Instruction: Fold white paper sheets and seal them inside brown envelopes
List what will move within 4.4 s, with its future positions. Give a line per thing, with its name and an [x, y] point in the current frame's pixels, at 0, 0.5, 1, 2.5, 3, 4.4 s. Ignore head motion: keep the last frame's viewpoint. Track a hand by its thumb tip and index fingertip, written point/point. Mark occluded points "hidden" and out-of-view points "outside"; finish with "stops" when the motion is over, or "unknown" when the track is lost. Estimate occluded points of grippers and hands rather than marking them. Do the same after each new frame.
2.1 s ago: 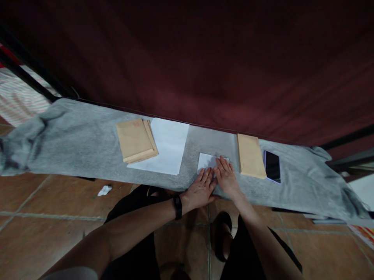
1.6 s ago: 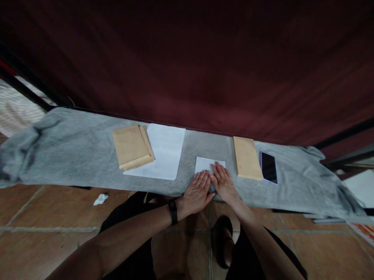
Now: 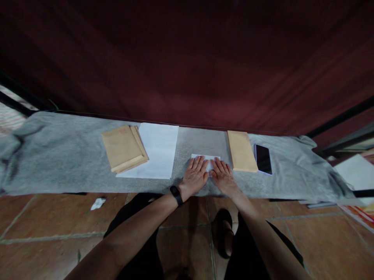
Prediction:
left hand: [207, 173]/[208, 161] [198, 172]/[197, 159] [203, 185]/[208, 171] [201, 178]/[203, 164] [198, 173]/[196, 159] [194, 160]/[193, 150]
right hand: [213, 173]/[212, 162] [217, 172]/[216, 162] [204, 181]/[203, 167] [203, 176]/[205, 165] [213, 175]/[217, 163] [211, 168]/[217, 157]

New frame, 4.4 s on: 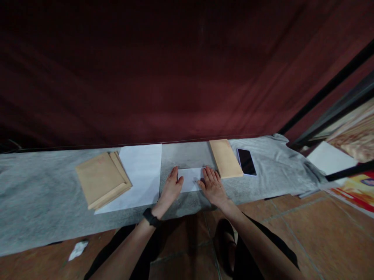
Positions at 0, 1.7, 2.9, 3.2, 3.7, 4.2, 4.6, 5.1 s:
folded white paper sheet: [192, 179] [187, 170] stops
left hand: [181, 177]/[179, 167] [177, 170]/[168, 154] [197, 192]/[197, 179] [193, 191]/[196, 177] [201, 187]/[204, 176] [199, 182]/[199, 170] [186, 181]/[181, 169] [184, 178]/[179, 168]
right hand: [199, 182]/[203, 170] [200, 174]/[202, 179] [201, 175]/[203, 174] [193, 188]/[195, 177] [203, 192]/[200, 180] [201, 192]/[199, 181] [201, 192]/[200, 179] [200, 177]/[199, 169]

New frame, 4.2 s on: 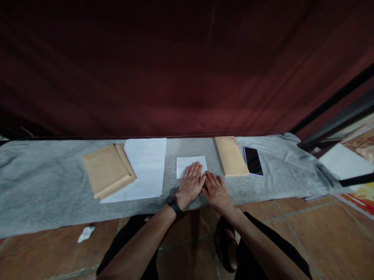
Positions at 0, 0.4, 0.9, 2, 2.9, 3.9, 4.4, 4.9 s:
left hand: [203, 178]/[203, 167] [189, 177]/[185, 164] [187, 173]/[183, 163] [192, 170]/[188, 159] [191, 172]/[190, 161] [183, 172]/[180, 160] [199, 183]/[201, 171] [201, 180]/[204, 172]
right hand: [204, 189]/[203, 177] [204, 188]/[203, 176] [204, 174]/[204, 165] [204, 174]/[203, 166] [194, 169]/[195, 160] [205, 171]/[206, 160] [202, 180]/[200, 169] [202, 189]/[199, 178]

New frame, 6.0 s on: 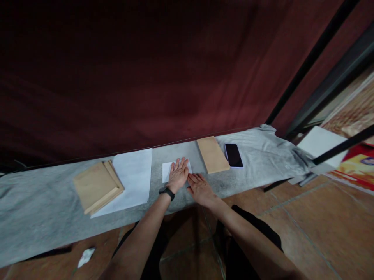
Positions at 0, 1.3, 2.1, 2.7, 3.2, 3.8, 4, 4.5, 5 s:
folded white paper sheet: [176, 170] [176, 172] [176, 169] [176, 170] [176, 169] [172, 169] [168, 162] [178, 169] [178, 173]
left hand: [186, 169]/[187, 161] [178, 190]/[175, 178] [180, 174]/[178, 166] [184, 173]/[184, 166] [179, 173]/[174, 165] [183, 176]/[178, 163] [167, 161]/[171, 158] [165, 171]/[163, 164] [166, 180]/[163, 168]
right hand: [188, 189]/[186, 178] [185, 181]/[183, 175] [187, 175]/[183, 172] [187, 172]/[184, 172] [189, 169]/[188, 166] [183, 162]/[184, 164] [183, 158]/[183, 159] [188, 164]/[188, 165] [188, 166]/[188, 158]

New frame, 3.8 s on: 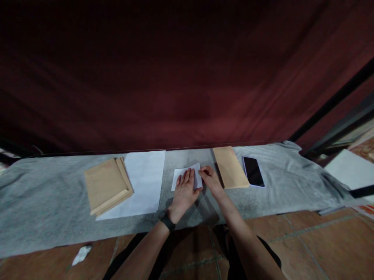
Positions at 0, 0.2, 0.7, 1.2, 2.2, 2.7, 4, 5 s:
left hand: [199, 187]/[194, 171] [186, 170]/[189, 166] [180, 178]/[177, 170] [179, 187]/[176, 173] [192, 189]/[183, 177] [193, 209]/[184, 191] [185, 204]/[187, 195] [195, 190]/[191, 177]
right hand: [200, 171]/[200, 173] [203, 168]/[201, 169] [204, 174]/[204, 174] [204, 176]/[204, 166] [196, 186]/[195, 175] [199, 183]/[200, 173] [190, 197]/[187, 186] [203, 195]/[202, 183]

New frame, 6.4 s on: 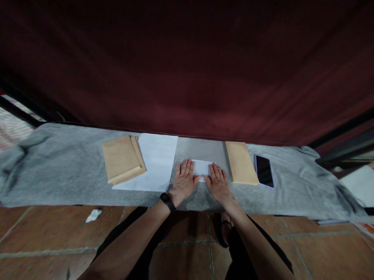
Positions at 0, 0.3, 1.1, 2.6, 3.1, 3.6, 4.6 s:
left hand: [198, 177]/[193, 164] [200, 184]/[193, 169] [204, 199]/[197, 181] [209, 202]/[203, 183] [202, 190]/[198, 177] [189, 168]/[186, 159] [196, 169]/[187, 154]
right hand: [206, 178]/[211, 166] [207, 178]/[211, 166] [204, 179]/[205, 169] [200, 179]/[198, 169] [207, 174]/[210, 163] [206, 174]/[209, 164] [217, 165]/[216, 162]

